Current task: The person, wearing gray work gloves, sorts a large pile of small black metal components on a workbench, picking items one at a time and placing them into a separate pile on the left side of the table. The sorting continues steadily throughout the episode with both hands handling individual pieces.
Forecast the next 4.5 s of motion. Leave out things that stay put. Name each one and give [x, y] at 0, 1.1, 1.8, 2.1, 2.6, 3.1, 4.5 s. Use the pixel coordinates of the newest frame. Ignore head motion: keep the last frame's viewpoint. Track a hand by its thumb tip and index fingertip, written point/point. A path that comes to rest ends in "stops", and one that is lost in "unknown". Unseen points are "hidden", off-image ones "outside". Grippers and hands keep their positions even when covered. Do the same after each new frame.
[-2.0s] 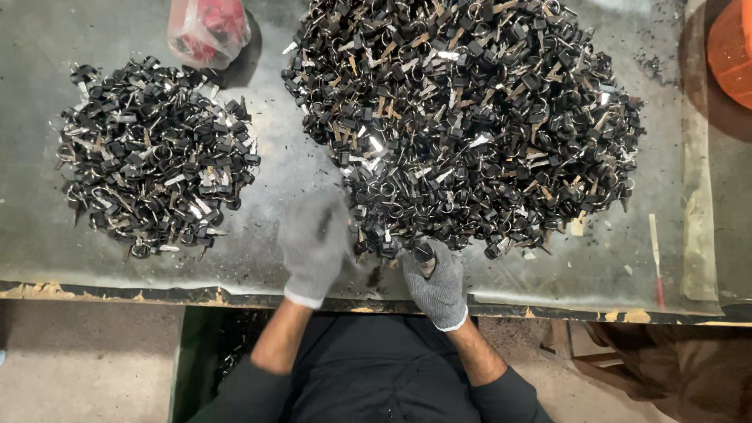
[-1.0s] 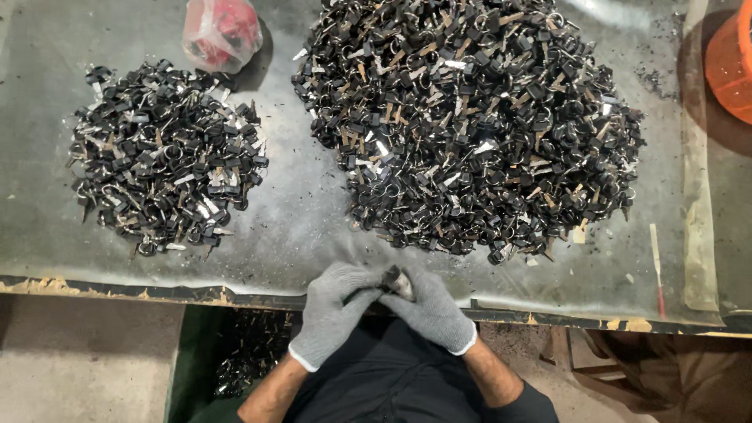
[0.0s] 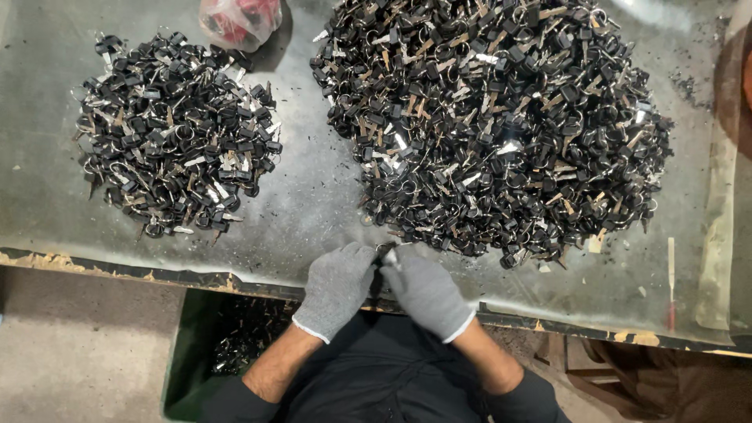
small metal hand tool: [390, 257] [386, 260] [382, 264] [388, 264] [391, 260] [400, 277] hidden
black-headed keys on a ring: hidden hidden hidden hidden hidden [383, 260] [379, 244]
left hand: [369, 268]/[370, 259] [372, 268]/[374, 259] [364, 267]/[369, 242] [370, 271]/[367, 259] [371, 271]/[364, 276] [370, 269]/[381, 246] [364, 260]/[366, 252]
right hand: [386, 272]/[394, 265] [393, 276]/[403, 267] [378, 281]/[385, 264] [393, 271]/[402, 243] [386, 269]/[389, 239] [398, 295]/[405, 263] [394, 268]/[394, 260]

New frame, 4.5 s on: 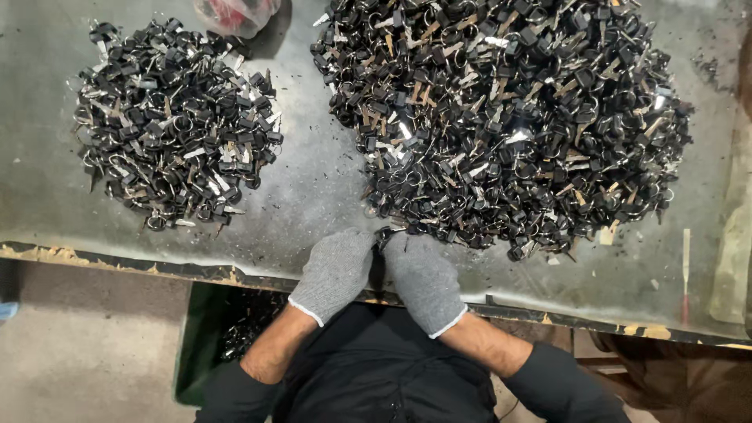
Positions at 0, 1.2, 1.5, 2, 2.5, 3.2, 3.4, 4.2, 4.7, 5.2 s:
small metal hand tool: hidden [391, 248] [392, 244] [400, 231] [384, 260] [387, 277] [389, 265] [394, 252] [399, 258] [385, 250]
black-headed keys on a ring: [383, 235] [376, 232] [383, 235] [381, 235] [390, 243] [382, 257] [385, 246] [267, 196] [261, 182] [261, 182]
left hand: [369, 251]/[370, 243] [370, 255]/[371, 246] [370, 253]/[370, 240] [370, 258]/[362, 232] [373, 266]/[369, 265] [372, 254]/[397, 232] [382, 241]/[390, 227] [343, 219]/[340, 208] [371, 247]/[373, 223] [366, 253]/[368, 240]
right hand: [399, 259]/[399, 252] [384, 268]/[387, 233] [391, 260]/[404, 251] [391, 243]/[404, 236] [397, 270]/[404, 262] [390, 294]/[397, 281] [393, 286]/[407, 270] [387, 261]/[394, 227] [394, 273]/[401, 234] [386, 260]/[397, 232]

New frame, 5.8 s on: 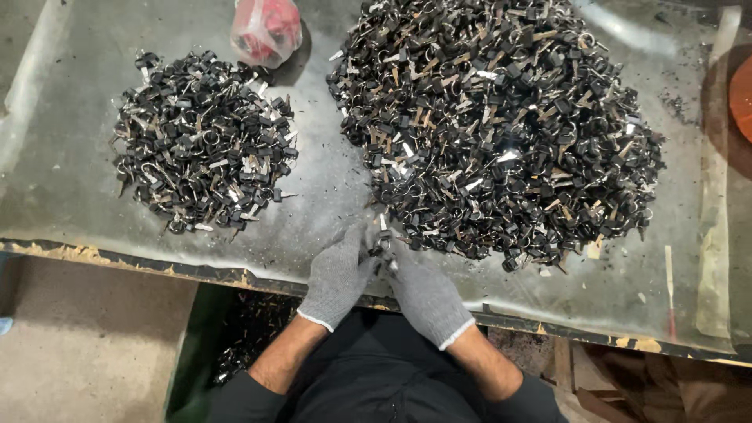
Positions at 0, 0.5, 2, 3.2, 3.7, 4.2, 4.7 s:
small metal hand tool: [392, 264] [391, 257] [395, 244] [391, 260] [395, 287] [392, 259] [391, 260]
left hand: [372, 259]/[367, 233] [368, 268]/[376, 254] [369, 269]/[362, 239] [370, 274]/[376, 257] [390, 265]/[399, 238] [376, 265]/[381, 254] [374, 267]/[381, 254]
right hand: [392, 275]/[399, 232] [387, 276]/[390, 241] [390, 253]/[406, 242] [392, 278]/[399, 245] [396, 301]/[406, 287] [390, 273]/[403, 267] [401, 264]/[407, 263]

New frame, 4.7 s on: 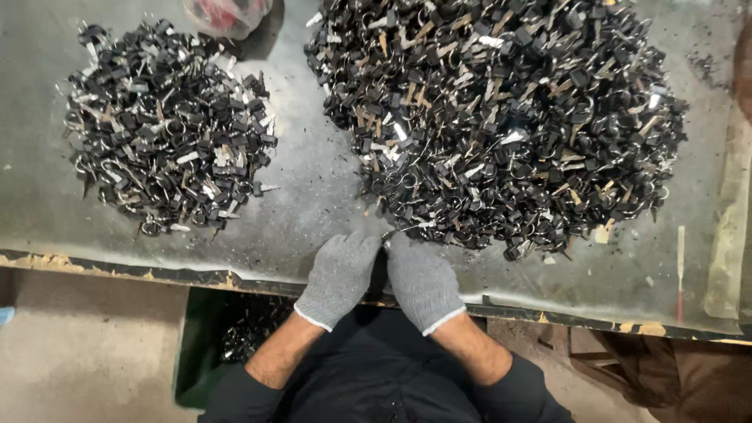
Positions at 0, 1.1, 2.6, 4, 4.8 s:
small metal hand tool: [387, 244] [382, 250] [418, 259] [419, 229] [384, 237]
left hand: [369, 253]/[375, 239] [369, 256]/[365, 257] [369, 245]/[353, 254] [374, 253]/[367, 220] [370, 247]/[370, 240]
right hand: [397, 249]/[404, 248] [388, 261]/[396, 256] [398, 253]/[403, 233] [408, 240]/[421, 223] [397, 252]/[403, 251]

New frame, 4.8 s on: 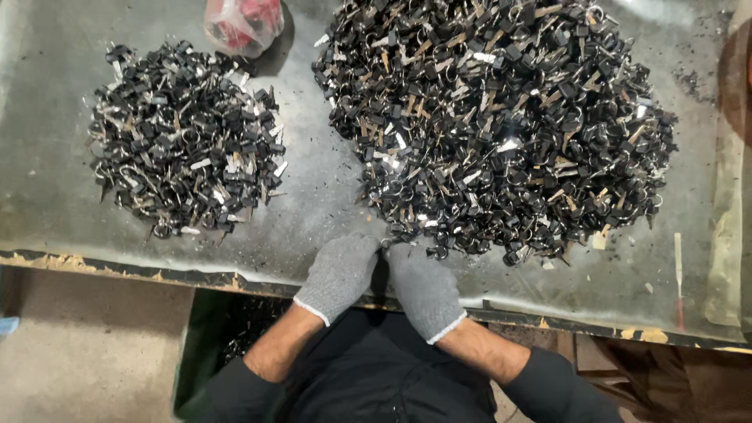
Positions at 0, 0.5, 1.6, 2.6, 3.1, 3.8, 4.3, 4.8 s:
small metal hand tool: [387, 247] [395, 254] [394, 264] [388, 251] [391, 252] [389, 262] [398, 245] [387, 263]
left hand: [373, 256]/[373, 250] [372, 260]/[373, 249] [367, 263]/[372, 248] [368, 263]/[374, 249] [372, 263]/[371, 251] [368, 263]/[374, 236] [371, 264]/[371, 242] [375, 270]/[371, 268]
right hand: [399, 262]/[405, 260] [394, 265]/[406, 259] [396, 272]/[407, 253] [400, 269]/[405, 257] [381, 269]/[388, 237] [398, 271]/[407, 256] [396, 256]/[408, 250] [393, 272]/[408, 260]

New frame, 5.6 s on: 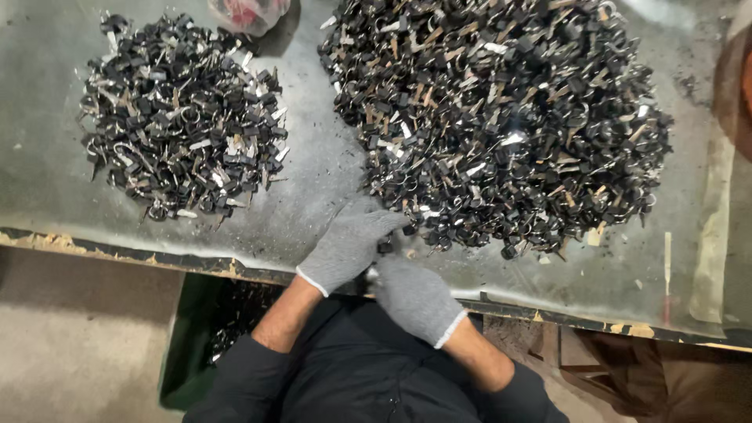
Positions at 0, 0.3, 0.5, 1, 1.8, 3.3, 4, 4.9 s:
small metal hand tool: [372, 274] [396, 263] [393, 262] [390, 244] [392, 243] [390, 249] [404, 260] [394, 248]
left hand: [381, 234]/[398, 217] [373, 241]/[381, 219] [383, 235]/[387, 216] [371, 250]/[379, 235] [369, 250]/[376, 239] [372, 258]/[368, 258] [395, 238]/[390, 234] [371, 256]/[374, 242]
right hand: [375, 286]/[383, 271] [395, 272]/[415, 256] [392, 278]/[402, 236] [391, 263]/[405, 259] [387, 253]/[401, 246] [391, 258]/[404, 254] [402, 274]/[416, 245] [390, 266]/[404, 255]

